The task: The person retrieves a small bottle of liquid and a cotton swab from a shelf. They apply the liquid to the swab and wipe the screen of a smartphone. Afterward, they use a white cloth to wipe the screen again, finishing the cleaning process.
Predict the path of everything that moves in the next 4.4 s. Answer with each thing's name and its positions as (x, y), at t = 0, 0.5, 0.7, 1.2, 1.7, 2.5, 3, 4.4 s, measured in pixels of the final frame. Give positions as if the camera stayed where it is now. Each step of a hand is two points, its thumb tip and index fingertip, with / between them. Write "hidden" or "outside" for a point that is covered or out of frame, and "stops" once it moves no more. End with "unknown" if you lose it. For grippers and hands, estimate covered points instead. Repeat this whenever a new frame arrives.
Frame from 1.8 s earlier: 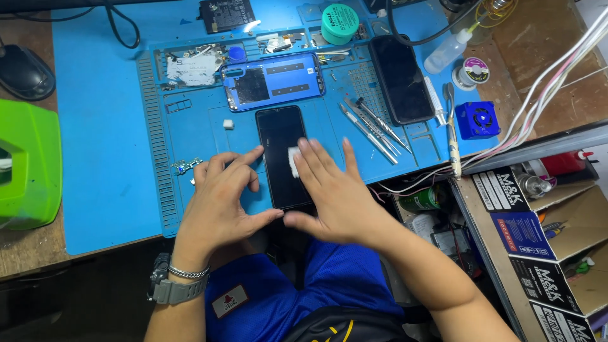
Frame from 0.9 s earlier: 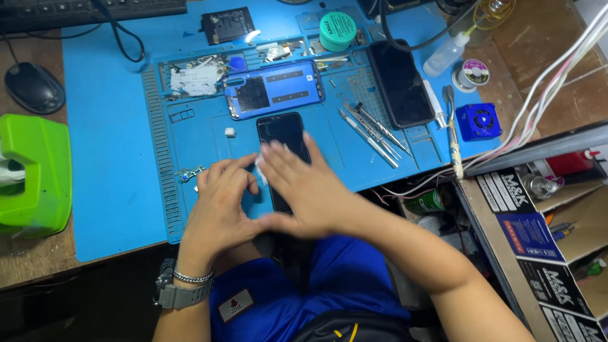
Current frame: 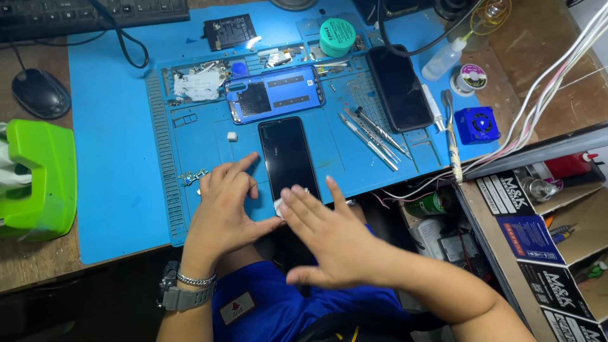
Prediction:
small white cloth: (282, 206) (286, 202) (282, 140) (274, 143) (279, 162) (275, 181) (274, 205) (275, 202)
right hand: (285, 276)/(282, 198) (289, 271)/(285, 193) (273, 197)/(280, 139) (270, 204)/(273, 143) (279, 227)/(279, 162) (282, 255)/(274, 183) (288, 273)/(273, 198) (286, 269)/(276, 192)

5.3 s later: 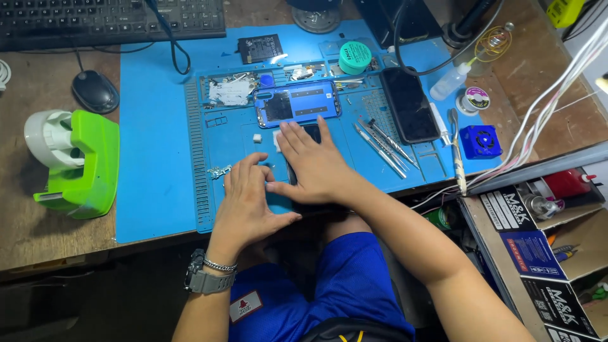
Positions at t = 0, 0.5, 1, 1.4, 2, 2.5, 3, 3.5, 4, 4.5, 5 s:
small white cloth: (278, 140) (289, 182) (286, 167) (287, 180) (283, 151) (283, 150) (289, 197) (287, 203) (290, 209) (332, 204) (333, 198)
left hand: (295, 220)/(271, 185) (299, 221)/(271, 181) (298, 220)/(271, 181) (298, 220)/(270, 180) (297, 220)/(269, 180) (298, 221)/(270, 179) (297, 217)/(270, 179) (294, 217)/(270, 180) (295, 218)/(270, 180) (296, 220)/(290, 173) (297, 218)/(290, 175)
right hand: (269, 194)/(279, 141) (285, 240)/(289, 176) (287, 161)/(289, 159) (289, 167)/(298, 175) (287, 140)/(297, 145) (288, 138)/(297, 148) (292, 181)/(303, 186) (295, 191)/(307, 198) (298, 202)/(310, 211) (337, 194)/(341, 195) (338, 183)/(342, 191)

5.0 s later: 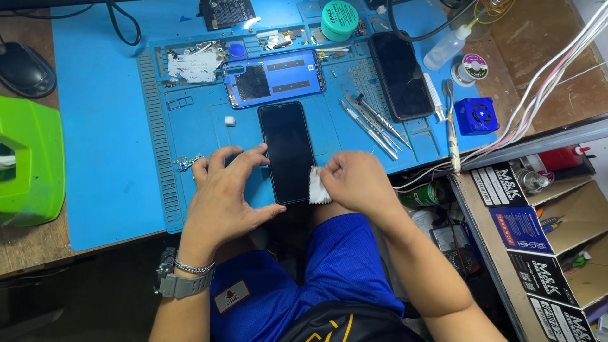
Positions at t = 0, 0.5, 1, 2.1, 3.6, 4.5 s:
small white cloth: (318, 186) (299, 119) (308, 159) (285, 150) (291, 100) (290, 173)
left hand: (280, 211)/(269, 164) (282, 212)/(267, 167) (283, 212)/(268, 167) (278, 211)/(261, 155) (280, 215)/(247, 135) (284, 214)/(246, 133)
right hand: (324, 170)/(329, 178) (309, 107)/(312, 115) (317, 145)/(326, 153) (270, 210)/(273, 165) (259, 139)/(278, 109) (280, 228)/(280, 183)

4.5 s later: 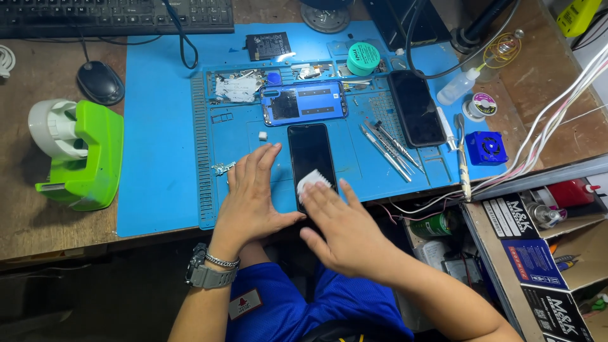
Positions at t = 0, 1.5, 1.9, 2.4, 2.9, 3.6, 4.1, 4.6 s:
small white cloth: (313, 184) (232, 143) stops
black smartphone: (313, 167) (313, 167) (313, 167) (314, 164) (321, 143) (311, 162) (311, 163) (311, 156)
left hand: (305, 220)/(280, 145) (303, 217)/(286, 188) (313, 222)/(293, 185) (337, 209)/(295, 182) (288, 149)/(299, 142) (283, 158)/(292, 148) (285, 158)/(294, 146) (304, 154)/(302, 144)
right hand: (302, 231)/(304, 192) (340, 169)/(345, 148) (331, 200)/(340, 187) (339, 177)/(332, 175) (347, 165)/(339, 157) (338, 179)/(332, 175) (338, 181)/(331, 175) (336, 174)/(331, 166)

